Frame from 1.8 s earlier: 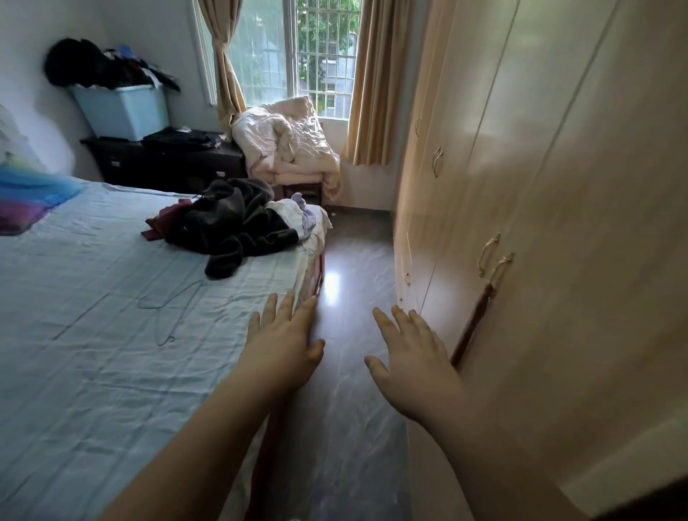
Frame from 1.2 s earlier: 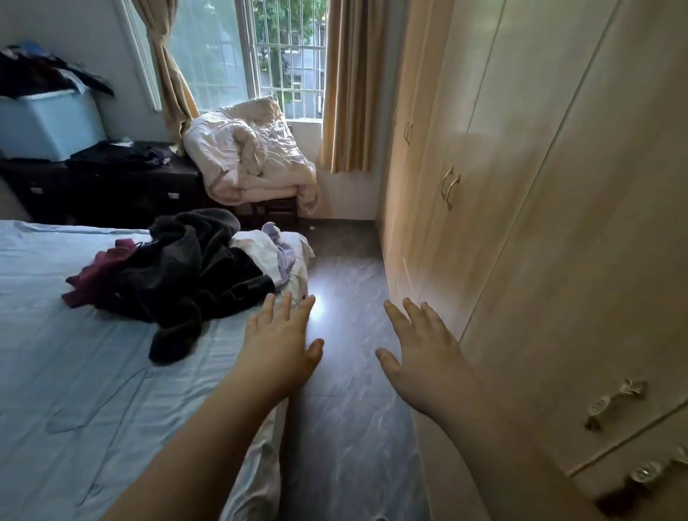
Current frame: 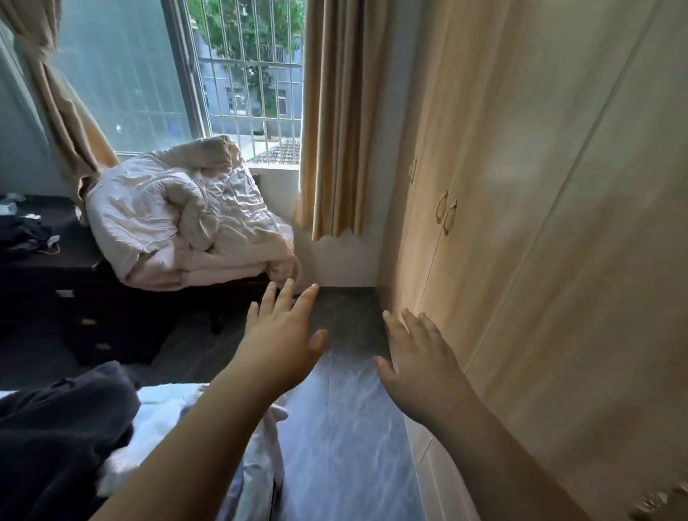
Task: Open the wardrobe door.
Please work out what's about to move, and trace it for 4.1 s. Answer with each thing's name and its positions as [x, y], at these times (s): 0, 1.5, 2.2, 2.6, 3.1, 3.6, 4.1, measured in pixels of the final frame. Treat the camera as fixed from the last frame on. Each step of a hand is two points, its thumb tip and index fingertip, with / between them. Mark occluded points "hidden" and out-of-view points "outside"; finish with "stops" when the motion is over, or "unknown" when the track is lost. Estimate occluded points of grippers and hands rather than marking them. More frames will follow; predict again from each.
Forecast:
right wooden wardrobe door: [511, 167] [494, 188] [461, 184] [402, 205] [381, 200] [360, 214] [360, 214]
left hand: [323, 324]/[312, 276] [424, 208]/[440, 199] [411, 196]/[429, 187] [358, 221]/[382, 214] [337, 228]/[363, 219] [381, 200]/[397, 193] [435, 210]/[446, 202]
right hand: [377, 349]/[389, 305] [429, 211]/[439, 202] [402, 216]/[413, 211] [358, 226]/[375, 223] [327, 245]/[338, 240] [366, 215]/[387, 208] [403, 220]/[425, 216]

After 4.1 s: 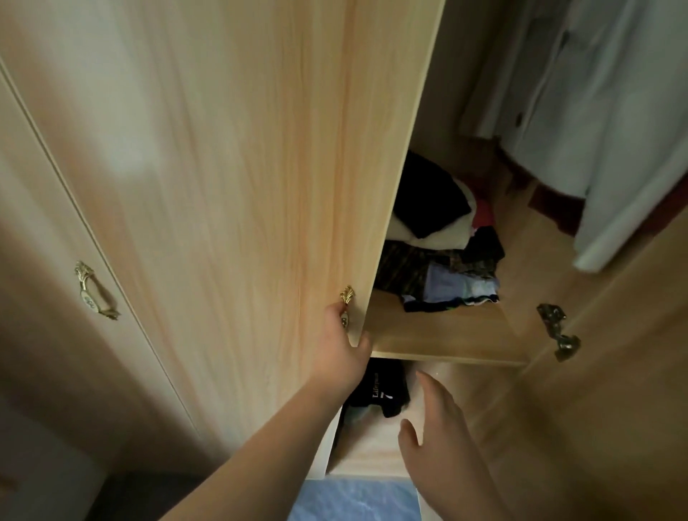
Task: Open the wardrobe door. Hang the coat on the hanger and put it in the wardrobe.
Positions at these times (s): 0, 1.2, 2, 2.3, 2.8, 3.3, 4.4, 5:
left wooden wardrobe door: [247, 204] outside hidden hidden hidden hidden hidden hidden
left hand: [367, 332]/[347, 302] outside unknown
right hand: [401, 416]/[417, 364] outside unknown

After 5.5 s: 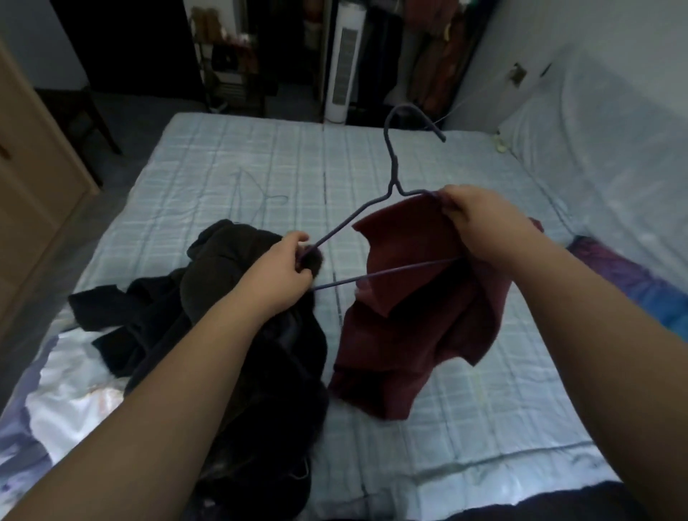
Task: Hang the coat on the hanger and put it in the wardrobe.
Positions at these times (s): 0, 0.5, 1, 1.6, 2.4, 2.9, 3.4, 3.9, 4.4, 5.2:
maroon coat: [425, 306] [420, 342] [418, 349] [421, 347] [445, 333] [426, 345] [445, 350] [455, 273] [421, 218] [370, 159]
purple hanger: [389, 226] [388, 289] [384, 297] [379, 332] [488, 397] [509, 440] [514, 398] [538, 294] [497, 159] [456, 62]
left hand: [309, 271]/[311, 240] [371, 274]/[374, 284] [377, 308]/[376, 318] [394, 324]/[399, 332] [467, 373]/[474, 368] [478, 406]/[490, 390] [486, 326]/[487, 326] [510, 168]/[502, 169] outside/[461, 5] outside
right hand: [444, 205]/[435, 207] [451, 274]/[430, 255] [436, 279]/[428, 277] [437, 357]/[430, 326] [502, 380]/[498, 386] [527, 418]/[518, 425] [546, 387]/[535, 392] [581, 277]/[563, 284] [537, 117]/[515, 132] outside

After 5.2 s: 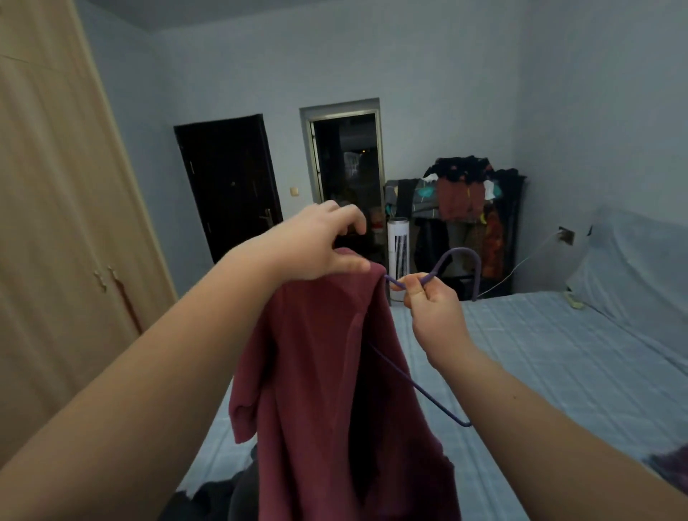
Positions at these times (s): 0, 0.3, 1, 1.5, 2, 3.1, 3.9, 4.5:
maroon coat: [333, 397] [332, 416] [261, 436] [189, 462] [194, 462] [302, 477] [368, 380] [314, 265]
purple hanger: [392, 317] [390, 330] [295, 330] [225, 365] [236, 371] [318, 375] [345, 230] [302, 104]
left hand: [370, 264]/[364, 238] [355, 309]/[363, 295] [245, 324]/[257, 308] [165, 366]/[178, 344] [182, 366]/[193, 350] [271, 360]/[277, 343] [307, 236]/[306, 224] [232, 103]/[221, 73]
right hand: [409, 273]/[395, 285] [399, 289]/[388, 297] [334, 439]/[338, 409] [275, 517]/[270, 483] outside/[270, 498] [429, 364]/[424, 360] [361, 308]/[381, 296] [389, 150]/[381, 123]

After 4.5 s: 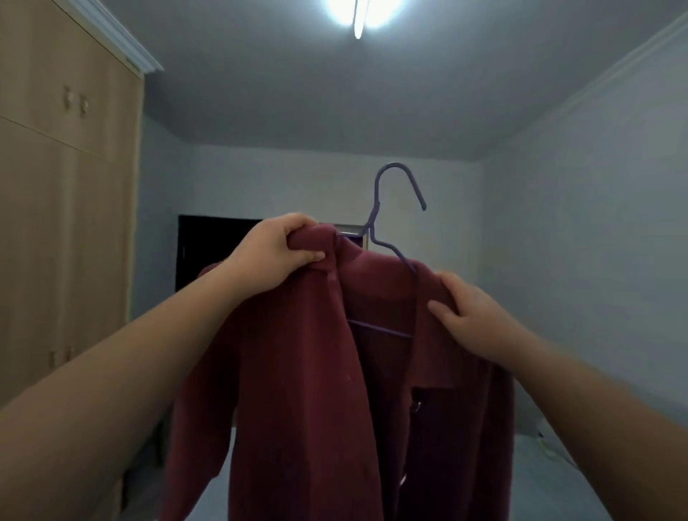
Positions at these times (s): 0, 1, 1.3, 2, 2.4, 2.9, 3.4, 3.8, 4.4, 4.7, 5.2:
maroon coat: [349, 387] outside outside hidden hidden hidden hidden hidden hidden hidden hidden
purple hanger: [371, 263] [212, 334] outside hidden hidden hidden hidden hidden hidden hidden hidden
left hand: [322, 255]/[320, 235] [117, 378]/[116, 307] outside unknown
right hand: [429, 305]/[422, 283] [319, 342]/[316, 328] outside unknown

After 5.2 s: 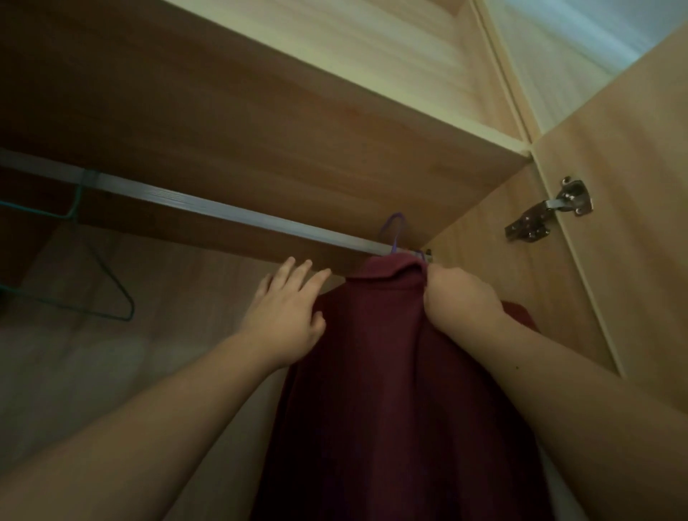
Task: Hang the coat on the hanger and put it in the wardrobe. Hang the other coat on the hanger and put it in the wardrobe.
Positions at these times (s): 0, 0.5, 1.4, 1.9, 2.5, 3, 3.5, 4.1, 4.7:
maroon coat: [398, 408] [376, 403] outside outside outside outside hidden hidden hidden
purple hanger: [396, 242] [373, 255] [383, 274] [383, 274] hidden hidden hidden hidden hidden
left hand: [320, 310]/[327, 263] [303, 306]/[310, 263] [298, 478]/[307, 396] unknown
right hand: [433, 280]/[434, 277] [407, 288]/[407, 286] [461, 473]/[433, 390] unknown

